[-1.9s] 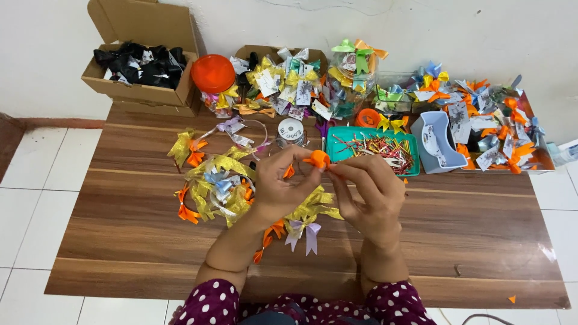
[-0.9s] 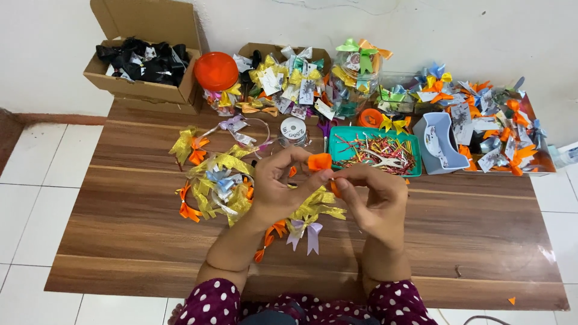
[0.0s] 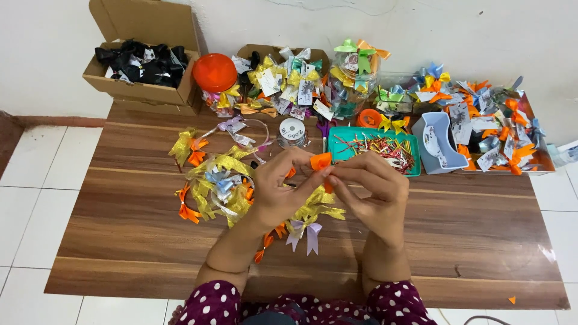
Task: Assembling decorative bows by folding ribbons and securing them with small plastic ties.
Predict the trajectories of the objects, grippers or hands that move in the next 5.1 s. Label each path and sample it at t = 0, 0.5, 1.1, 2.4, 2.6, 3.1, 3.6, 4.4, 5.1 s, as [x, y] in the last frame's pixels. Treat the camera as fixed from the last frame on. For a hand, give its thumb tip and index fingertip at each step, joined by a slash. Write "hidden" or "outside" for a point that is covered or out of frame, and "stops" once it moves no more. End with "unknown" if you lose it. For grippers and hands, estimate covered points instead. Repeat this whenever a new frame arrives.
orange ribbon bow with twist tie: [323, 166] [325, 168] [330, 170] [328, 157] [324, 147] [321, 138] [319, 148] [328, 151] [340, 155]
left hand: [329, 167]/[322, 165] [330, 168]/[322, 169] [331, 174]/[332, 159] [328, 161]/[326, 158] [325, 153]/[317, 155] [327, 158]/[316, 134] [331, 161]/[322, 144] [331, 160]/[325, 151] [333, 158]/[331, 146]
right hand: [329, 172]/[331, 174] [334, 170]/[333, 175] [336, 178]/[338, 173] [327, 170]/[335, 169] [324, 163]/[329, 168] [336, 152]/[337, 155] [335, 155]/[335, 154] [335, 158]/[338, 155] [346, 157]/[348, 159]

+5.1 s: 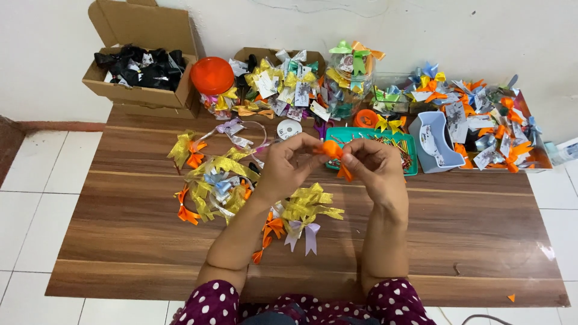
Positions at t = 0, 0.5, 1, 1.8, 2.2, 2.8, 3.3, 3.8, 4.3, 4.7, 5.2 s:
orange ribbon bow with twist tie: [336, 154] [323, 152] [327, 155] [327, 153] [332, 153] [333, 155] [327, 142] [323, 138] [318, 131] [312, 130] [327, 138]
left hand: [329, 157]/[327, 145] [331, 159]/[329, 147] [328, 162]/[328, 150] [325, 153]/[322, 155] [333, 162]/[332, 149] [333, 155]/[332, 149] [322, 146]/[321, 149] [316, 138]/[313, 145] [312, 132]/[311, 138] [308, 131]/[308, 138] [320, 137]/[318, 143]
right hand: [343, 156]/[344, 158] [332, 157]/[332, 155] [337, 154]/[352, 138] [325, 156]/[325, 154] [334, 155]/[334, 156] [333, 162]/[333, 163] [331, 150]/[332, 150] [318, 144]/[319, 149] [314, 140]/[314, 146] [314, 140]/[313, 148] [324, 146]/[338, 113]

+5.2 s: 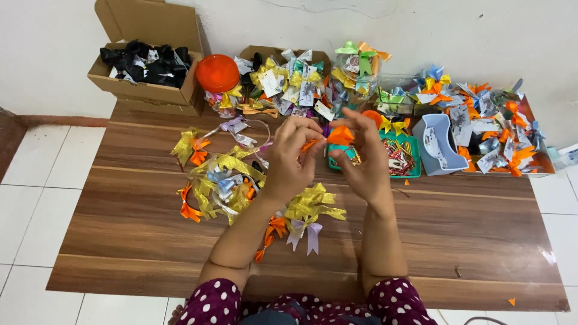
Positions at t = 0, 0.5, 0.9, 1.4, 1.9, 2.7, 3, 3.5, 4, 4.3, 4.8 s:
orange ribbon bow with twist tie: [331, 139] [331, 146] [332, 151] [345, 151] [349, 154] [335, 153] [338, 153] [331, 154] [312, 159] [310, 154] [328, 155]
left hand: [325, 137]/[322, 144] [331, 152]/[327, 142] [331, 150]/[332, 143] [331, 154]/[340, 157] [336, 162]/[333, 152] [333, 155]/[331, 146] [336, 153]/[338, 140] [334, 154]/[333, 148] [330, 149]/[331, 152] [326, 149]/[327, 151] [338, 164]/[335, 142]
right hand: [328, 146]/[343, 113] [341, 147]/[349, 132] [331, 150]/[356, 119] [340, 152]/[357, 124] [352, 148]/[364, 150] [337, 160]/[350, 136] [340, 151]/[344, 144] [343, 150]/[338, 155] [340, 147]/[332, 158] [335, 141]/[328, 158] [343, 141]/[340, 150]

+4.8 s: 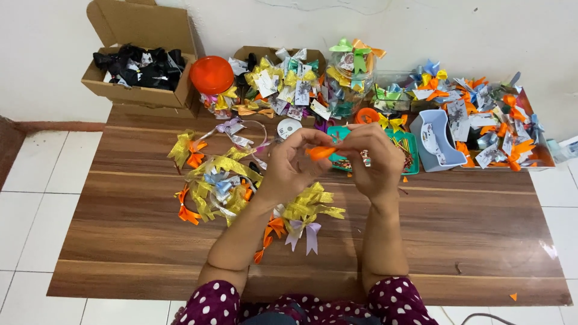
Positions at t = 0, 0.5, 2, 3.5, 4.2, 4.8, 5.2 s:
orange ribbon bow with twist tie: [324, 153] [327, 154] [328, 151] [321, 136] [333, 140] [305, 124] [320, 132]
left hand: [334, 161]/[331, 140] [327, 146]/[335, 147] [327, 143]/[335, 144] [323, 138]/[320, 134] [336, 147]/[332, 139] [310, 127]/[305, 125] [323, 132]/[319, 130]
right hand: [339, 138]/[336, 147] [340, 139]/[336, 142] [347, 130]/[334, 135] [331, 141]/[338, 118] [342, 134]/[345, 137] [341, 131]/[341, 123] [323, 139]/[328, 142]

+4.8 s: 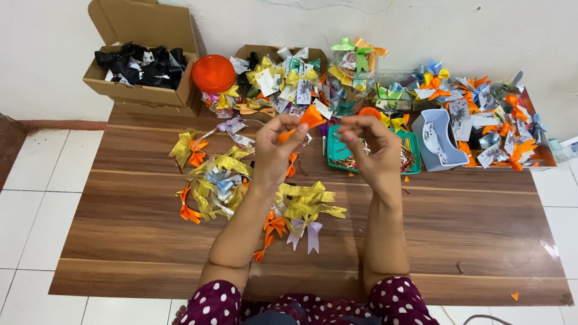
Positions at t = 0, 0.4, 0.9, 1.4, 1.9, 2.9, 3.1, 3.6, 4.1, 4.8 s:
orange ribbon bow with twist tie: [305, 124] [320, 132] [323, 133] [319, 125] [320, 128] [321, 131] [324, 131] [319, 128] [326, 135] [333, 134]
left hand: [310, 127]/[305, 124] [322, 132]/[319, 130] [326, 137]/[322, 135] [320, 126]/[315, 124] [320, 130]/[314, 126] [327, 132]/[321, 133] [330, 135]/[322, 134] [319, 127]/[315, 126] [331, 141]/[324, 136] [332, 140]/[329, 133]
right hand: [340, 131]/[340, 122] [323, 138]/[328, 142] [340, 132]/[337, 140] [320, 142]/[322, 137] [314, 154]/[319, 153] [331, 133]/[333, 133] [335, 132]/[338, 131] [317, 142]/[343, 102] [334, 138]/[337, 122] [344, 128]/[345, 124]

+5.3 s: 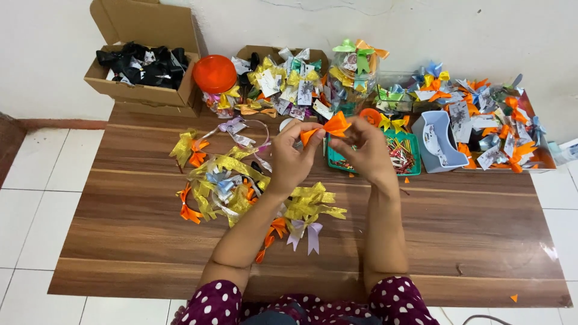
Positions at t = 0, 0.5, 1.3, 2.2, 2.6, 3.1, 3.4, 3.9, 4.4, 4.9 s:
orange ribbon bow with twist tie: [327, 128] [324, 130] [323, 130] [318, 131] [318, 130] [325, 131] [318, 129] [325, 129] [320, 123] [314, 120]
left hand: [323, 130]/[324, 129] [321, 129]/[321, 128] [323, 132]/[322, 130] [319, 130]/[319, 128] [320, 133]/[320, 131] [326, 136]/[324, 132] [318, 129]/[319, 126] [326, 129]/[323, 122] [318, 126]/[315, 120] [312, 122]/[308, 116]
right hand: [330, 144]/[338, 126] [315, 141]/[318, 133] [329, 125]/[333, 124] [324, 134]/[330, 119] [326, 133]/[329, 127] [325, 134]/[331, 110] [317, 135]/[332, 113] [309, 146]/[341, 90] [311, 146]/[334, 99] [427, 138]/[435, 140]

